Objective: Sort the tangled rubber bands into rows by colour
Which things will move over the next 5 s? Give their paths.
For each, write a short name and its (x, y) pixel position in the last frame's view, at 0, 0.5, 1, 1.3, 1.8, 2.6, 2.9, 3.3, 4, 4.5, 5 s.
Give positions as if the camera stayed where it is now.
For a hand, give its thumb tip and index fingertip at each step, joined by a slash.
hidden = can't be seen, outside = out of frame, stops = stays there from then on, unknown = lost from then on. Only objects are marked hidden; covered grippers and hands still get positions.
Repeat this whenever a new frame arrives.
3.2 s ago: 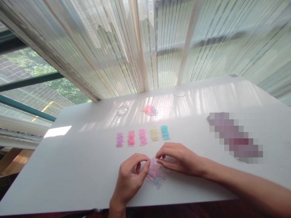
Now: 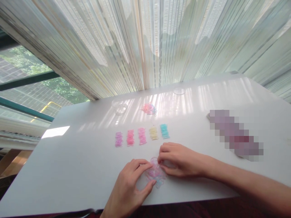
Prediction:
yellow rubber band: hidden hidden (153, 165) (154, 163) (155, 163) (154, 162) (155, 160) (155, 161) (157, 141) (156, 139) hidden
left hand: (151, 177)/(154, 166) (148, 171)/(152, 171) (149, 167)/(151, 168) (149, 165)/(151, 167) (151, 167)/(153, 165) (149, 167)/(151, 167) (151, 165)/(153, 162) (150, 165)/(153, 165) (151, 143)/(153, 144) (150, 141)/(151, 141) (146, 151)/(149, 151)
right hand: (163, 166)/(161, 167) (162, 166)/(160, 167) (159, 170)/(157, 166) (160, 164)/(159, 165) (159, 163)/(159, 164) (159, 160)/(159, 161) (159, 162)/(158, 163) (160, 160)/(159, 162) (164, 141)/(163, 143) (165, 140)/(164, 142) (162, 155)/(160, 155)

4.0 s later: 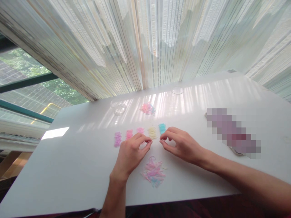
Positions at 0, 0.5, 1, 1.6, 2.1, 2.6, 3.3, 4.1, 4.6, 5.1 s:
purple rubber band: hidden hidden hidden hidden hidden hidden (143, 171) (153, 160) (154, 161) (141, 153)
left hand: (149, 143)/(151, 143) (149, 141)/(150, 140) (145, 151)/(148, 150) (147, 168)/(151, 169) (148, 157)/(150, 156) (147, 162)/(150, 161) (138, 174)/(142, 172) (150, 162)/(152, 160) (149, 162)/(152, 163) (135, 156)/(137, 157)
right hand: (162, 141)/(162, 142) (163, 139)/(163, 141) (160, 155)/(159, 154) (160, 166)/(160, 167) (161, 163)/(160, 165) (165, 163)/(162, 164) (160, 165)/(156, 163) (157, 158)/(158, 161) (156, 160)/(157, 163) (158, 157)/(158, 162)

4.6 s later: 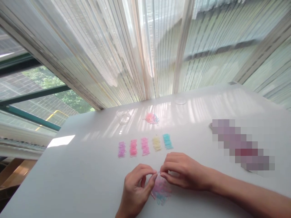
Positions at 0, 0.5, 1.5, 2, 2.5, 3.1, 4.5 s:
purple rubber band: (159, 173) (146, 164) (120, 150) hidden hidden hidden hidden
yellow rubber band: hidden hidden hidden hidden hidden (158, 172) (156, 142)
left hand: (154, 174)/(157, 176) (139, 167)/(141, 169) (116, 154)/(116, 152) (124, 169)/(126, 164) (141, 187)/(145, 188) (153, 172)/(155, 176) (150, 144)/(154, 143)
right hand: (162, 173)/(163, 176) (163, 170)/(163, 175) (163, 172)/(164, 178) (167, 176)/(162, 177) (167, 181)/(165, 182) (161, 172)/(162, 174) (166, 155)/(166, 159)

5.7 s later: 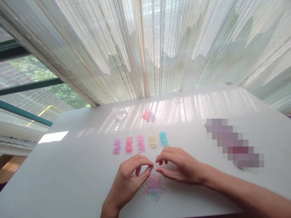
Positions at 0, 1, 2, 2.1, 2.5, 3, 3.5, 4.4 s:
purple rubber band: (155, 166) (117, 150) (116, 147) (117, 146) hidden hidden hidden hidden
yellow rubber band: hidden hidden hidden hidden hidden hidden (158, 177) (157, 170)
left hand: (150, 167)/(154, 168) (113, 153)/(114, 153) (112, 149)/(113, 149) (112, 149)/(113, 148) (121, 166)/(124, 160) (146, 179)/(151, 181) (152, 178)/(158, 180) (152, 175)/(155, 174)
right hand: (158, 167)/(158, 166) (160, 165)/(158, 170) (160, 167)/(158, 172) (160, 168)/(158, 173) (160, 171)/(156, 173) (162, 177)/(160, 178) (163, 177)/(161, 177) (164, 170)/(161, 173)

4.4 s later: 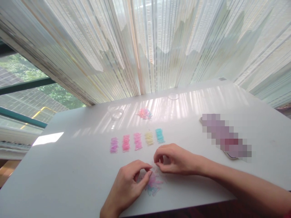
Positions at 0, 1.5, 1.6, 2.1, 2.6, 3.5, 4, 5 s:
yellow rubber band: (153, 166) (150, 139) (150, 137) hidden hidden hidden hidden hidden
left hand: (148, 171)/(151, 170) (146, 140)/(147, 142) (146, 138)/(147, 139) (146, 167)/(149, 163) (150, 184)/(154, 173) (151, 170)/(155, 165) (151, 165)/(153, 166) (149, 166)/(152, 164)
right hand: (160, 165)/(157, 168) (158, 152)/(161, 156) (158, 154)/(162, 159) (165, 172)/(164, 172) (166, 174)/(166, 176) (164, 169)/(162, 172) (158, 166)/(158, 165) (156, 164)/(156, 166)

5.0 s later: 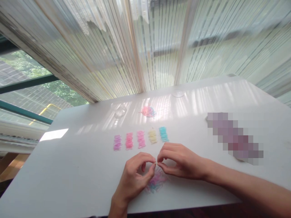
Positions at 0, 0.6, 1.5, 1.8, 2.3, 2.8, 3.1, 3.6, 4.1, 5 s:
yellow rubber band: (156, 162) (157, 162) (155, 161) (156, 161) (156, 162) (157, 153) (154, 138) hidden hidden hidden
left hand: (152, 165)/(155, 163) (152, 164)/(155, 164) (149, 163)/(152, 164) (152, 164)/(155, 162) (152, 163)/(156, 163) (152, 155)/(156, 156) (150, 139)/(152, 139) (138, 153)/(140, 150) (143, 150)/(146, 146) (145, 139)/(148, 139)
right hand: (160, 163)/(160, 166) (160, 163)/(159, 164) (158, 162)/(160, 164) (159, 162)/(160, 164) (161, 163)/(162, 165) (163, 155)/(163, 157) (162, 154)/(166, 158) (161, 160)/(163, 163) (161, 162)/(159, 164) (160, 163)/(163, 166)

